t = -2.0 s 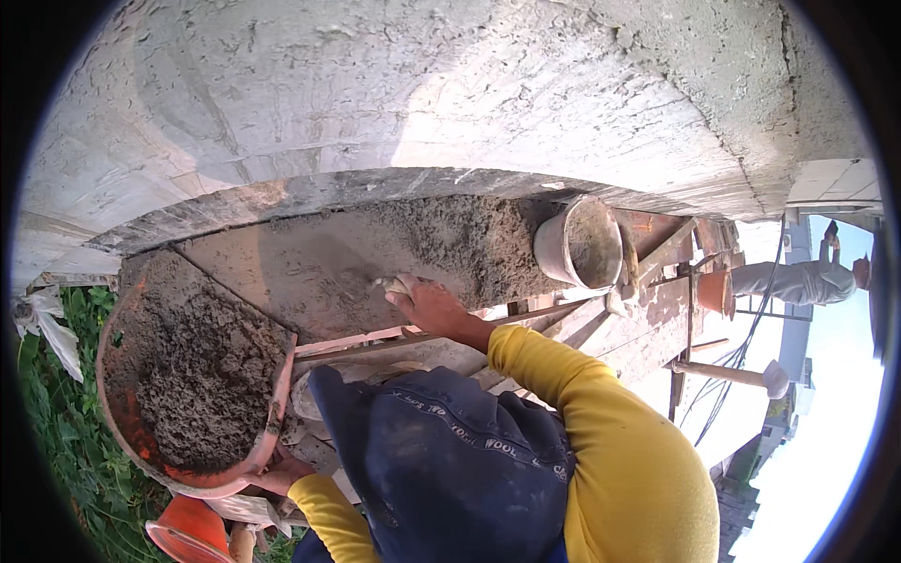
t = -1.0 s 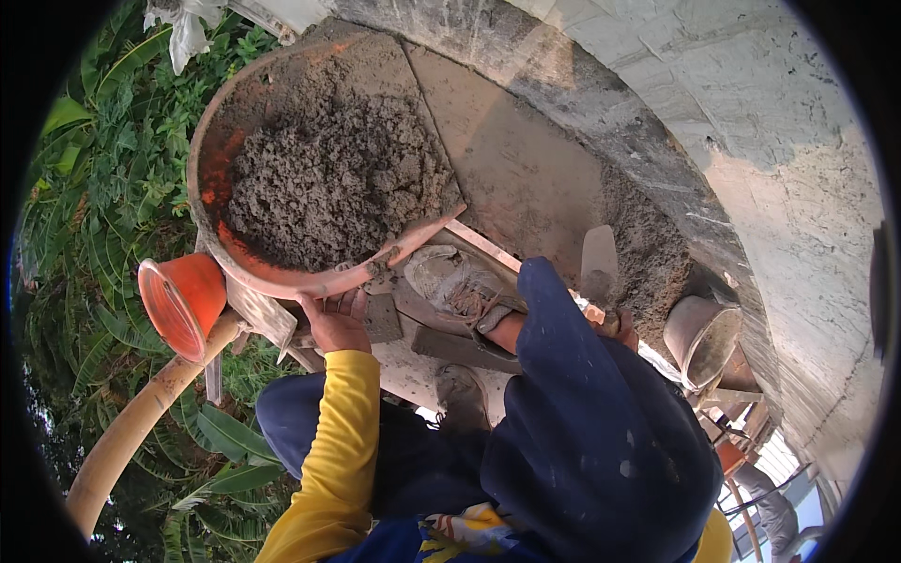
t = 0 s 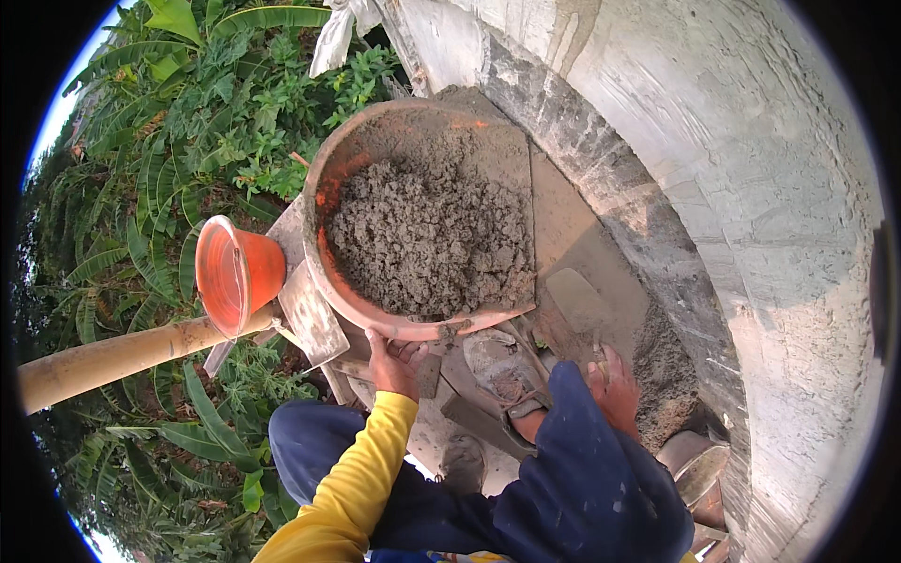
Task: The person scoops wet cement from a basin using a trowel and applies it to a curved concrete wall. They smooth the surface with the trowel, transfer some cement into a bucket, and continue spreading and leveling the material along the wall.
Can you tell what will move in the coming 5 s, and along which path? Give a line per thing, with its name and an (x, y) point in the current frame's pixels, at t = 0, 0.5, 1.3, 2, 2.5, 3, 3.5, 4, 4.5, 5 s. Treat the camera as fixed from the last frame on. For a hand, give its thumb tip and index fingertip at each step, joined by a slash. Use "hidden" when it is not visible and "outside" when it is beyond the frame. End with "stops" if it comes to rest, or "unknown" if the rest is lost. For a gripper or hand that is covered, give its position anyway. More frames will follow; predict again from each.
steel trowel with wooden handle: (581, 312) (451, 175) (511, 231) (529, 236) (418, 178) (377, 182) (365, 183) (487, 157) (553, 229) (437, 202)
clear plastic cup: hidden hidden hidden (250, 266) (260, 259) (389, 279) (390, 259) (225, 260) (233, 265) (214, 261)
left hand: (364, 331)/(392, 324) (369, 338)/(394, 332) (239, 309)/(252, 317) (253, 268)/(255, 273) (263, 284)/(256, 283) (384, 281)/(374, 267) (356, 234)/(381, 257) (205, 251)/(216, 269) (232, 265)/(234, 276) (198, 270)/(205, 275)
right hand: (588, 368)/(600, 346) (492, 213)/(499, 188) (540, 276)/(545, 261) (555, 287)/(561, 269) (432, 232)/(441, 217) (384, 226)/(392, 213) (378, 215)/(375, 220) (506, 217)/(523, 192) (568, 279)/(584, 263) (466, 237)/(479, 212)

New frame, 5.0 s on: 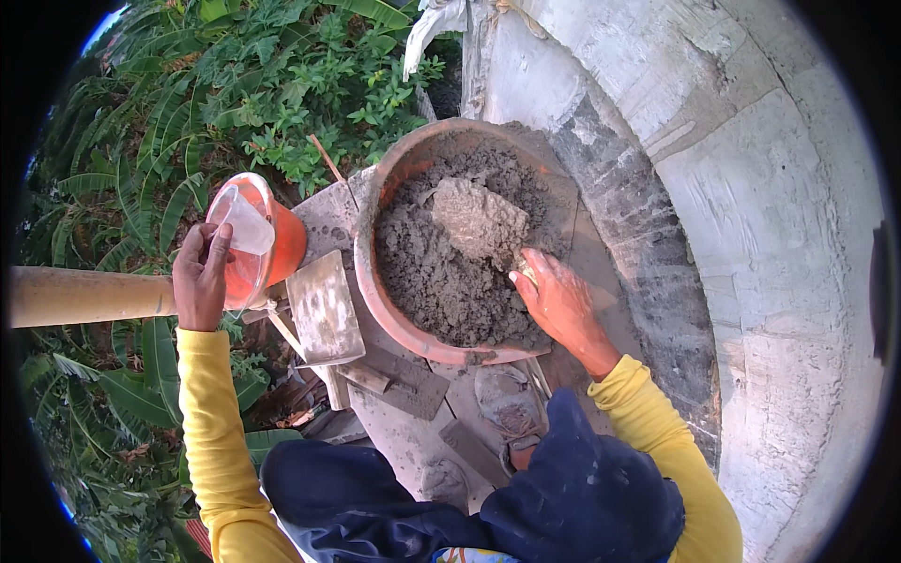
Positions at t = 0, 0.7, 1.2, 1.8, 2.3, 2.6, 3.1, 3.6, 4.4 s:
steel trowel with wooden handle: (493, 232) (565, 339) (491, 263) (511, 266) (528, 270) (508, 245) (521, 278) (542, 242) (562, 283)
clear plastic cup: (242, 222) (413, 315) (347, 318) (351, 336) (362, 345) (352, 340) (302, 327) (253, 252) (440, 294)
left hand: (222, 227)/(226, 235) (398, 281)/(397, 305) (315, 294)/(326, 322) (332, 331)/(331, 337) (345, 337)/(343, 340) (334, 333)/(335, 336) (291, 308)/(298, 313) (258, 240)/(261, 258) (429, 283)/(419, 295)
right hand: (516, 273)/(527, 252) (583, 371)/(591, 356) (506, 293)/(519, 271) (520, 283)/(532, 265) (538, 282)/(549, 273) (536, 292)/(548, 269) (531, 301)/(541, 281) (560, 296)/(571, 272) (571, 336)/(583, 317)

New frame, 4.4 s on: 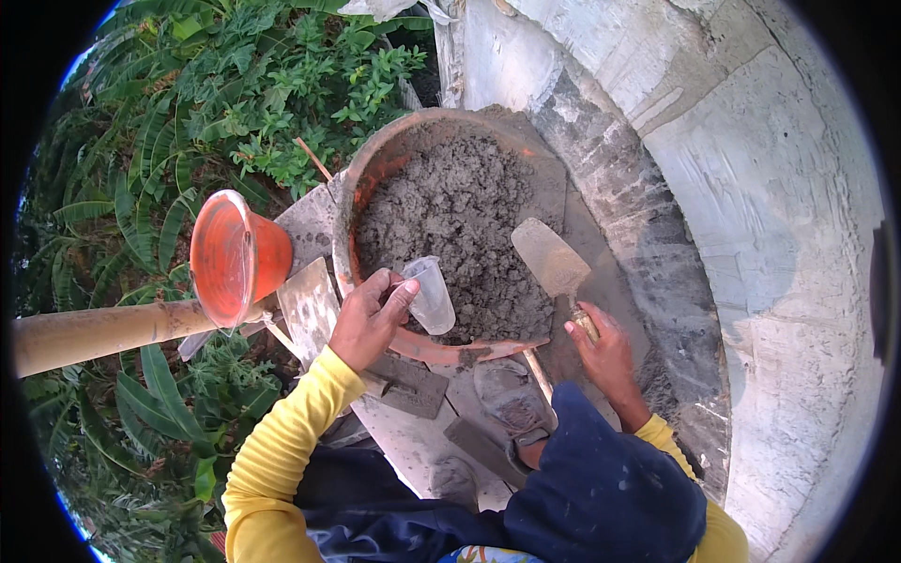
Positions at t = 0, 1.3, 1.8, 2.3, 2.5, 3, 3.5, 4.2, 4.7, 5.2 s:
steel trowel with wooden handle: (558, 270) (559, 240) (495, 219) (498, 275) (488, 264) (593, 316) (495, 271) (490, 274) (490, 188) (515, 211)
clear plastic cup: (428, 294) (293, 328) (279, 310) (260, 317) (260, 319) (252, 332) (260, 325) (266, 331) (273, 330) (287, 318)
left hand: (414, 284)/(407, 297) (281, 343)/(278, 348) (262, 321)/(267, 327) (244, 329)/(252, 336) (243, 331)/(251, 336) (231, 347)/(237, 348) (243, 336)/(249, 341) (253, 340)/(255, 345) (260, 341)/(261, 347) (267, 331)/(270, 336)
right hand: (570, 326)/(582, 305) (569, 264)/(584, 251) (535, 282)/(546, 255) (504, 293)/(513, 290) (503, 261)/(503, 285) (617, 335)/(630, 316) (502, 271)/(513, 284) (490, 289)/(505, 271) (530, 229)/(525, 233) (526, 247)/(537, 228)

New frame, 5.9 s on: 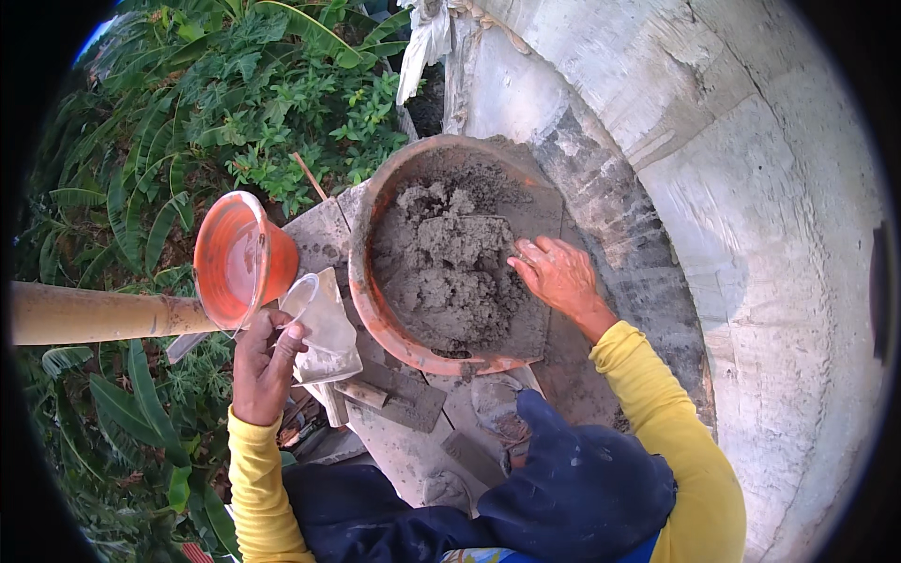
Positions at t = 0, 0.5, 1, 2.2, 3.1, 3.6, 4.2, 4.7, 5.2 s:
steel trowel with wooden handle: (486, 239) (547, 246) (477, 226) (512, 198) (556, 265) (488, 208) (478, 236) (553, 305) (494, 204)
clear plastic cup: (318, 314) (420, 236) (246, 255) (392, 277) (305, 330) (307, 338) (289, 344) (277, 349) (279, 339)
left hand: (296, 325)/(297, 333) (391, 217)/(412, 247) (235, 258)/(228, 273) (384, 277)/(374, 281) (296, 354)/(283, 352) (296, 360)/(287, 361) (279, 368)/(273, 372) (266, 370)/(260, 375) (272, 362)/(265, 364)
right hand: (514, 264)/(525, 245) (565, 279)/(575, 270) (495, 236)/(504, 235) (534, 237)/(546, 225) (564, 281)/(570, 280) (511, 230)/(522, 220) (495, 243)/(506, 241) (570, 319)/(575, 320) (526, 250)/(538, 232)

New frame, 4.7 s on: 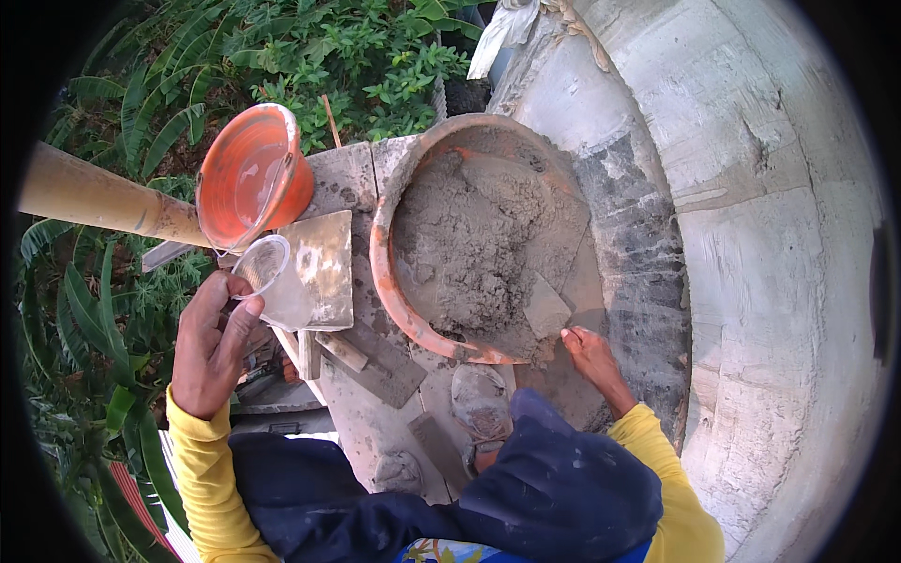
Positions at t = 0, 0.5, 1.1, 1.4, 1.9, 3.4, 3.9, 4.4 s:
steel trowel with wooden handle: (549, 312) (530, 197) (506, 257) (551, 205) (490, 268) (469, 242) (450, 304) (485, 250)
clear plastic cup: (273, 280) (280, 270) (281, 279) (281, 272) (269, 276) (247, 285) stops
left hand: (256, 302)/(245, 306) (265, 294)/(255, 294) (264, 304)/(254, 304) (266, 293)/(254, 295) (250, 293)/(243, 301) (237, 305)/(229, 306) stops
right hand: (563, 331)/(565, 333) (550, 251)/(563, 238) (515, 267)/(519, 267) (570, 266)/(581, 247) (493, 286)/(498, 292) (504, 269)/(488, 286) (481, 338)/(490, 336) (502, 279)/(519, 267)

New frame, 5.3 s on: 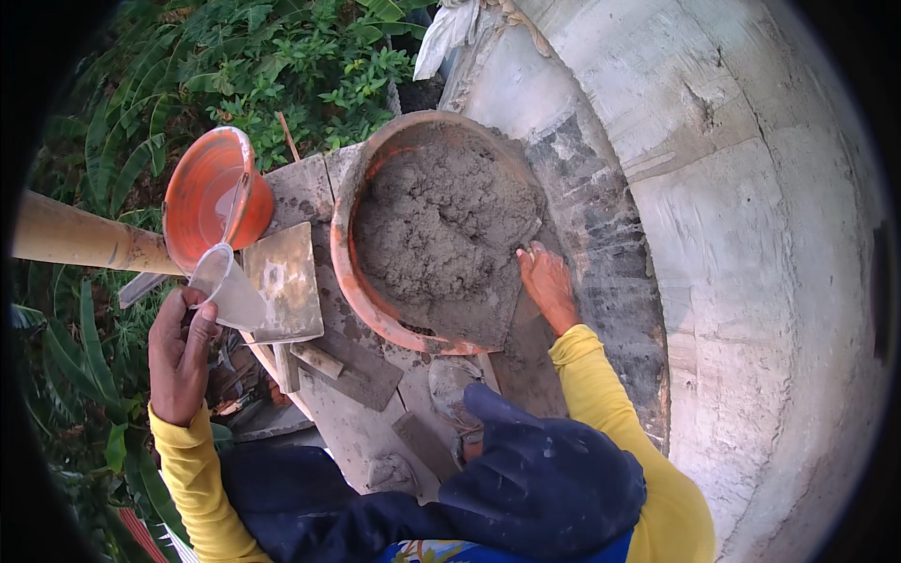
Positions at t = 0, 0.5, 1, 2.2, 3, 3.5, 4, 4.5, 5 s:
steel trowel with wooden handle: (518, 234) (510, 219) (462, 198) (472, 227) (479, 222) (497, 314) (476, 212) (495, 310) (471, 215)
clear plastic cup: (225, 284) (224, 292) (229, 285) (221, 295) (223, 291) (250, 328) (366, 375) (375, 359) (375, 359)
left hand: (207, 308)/(206, 313) (207, 312)/(205, 320) (216, 310)/(210, 315) (215, 318)/(207, 322) (219, 314)/(210, 317) (250, 357)/(236, 353) (347, 401)/(352, 375) (341, 379)/(344, 361) (348, 223)/(349, 215)
right hand: (525, 258)/(536, 255) (530, 247)/(541, 238) (477, 205)/(485, 194) (484, 238)/(494, 230) (491, 241)/(501, 235) (518, 326)/(522, 330) (502, 257)/(515, 236) (514, 330)/(521, 325) (500, 258)/(510, 243)

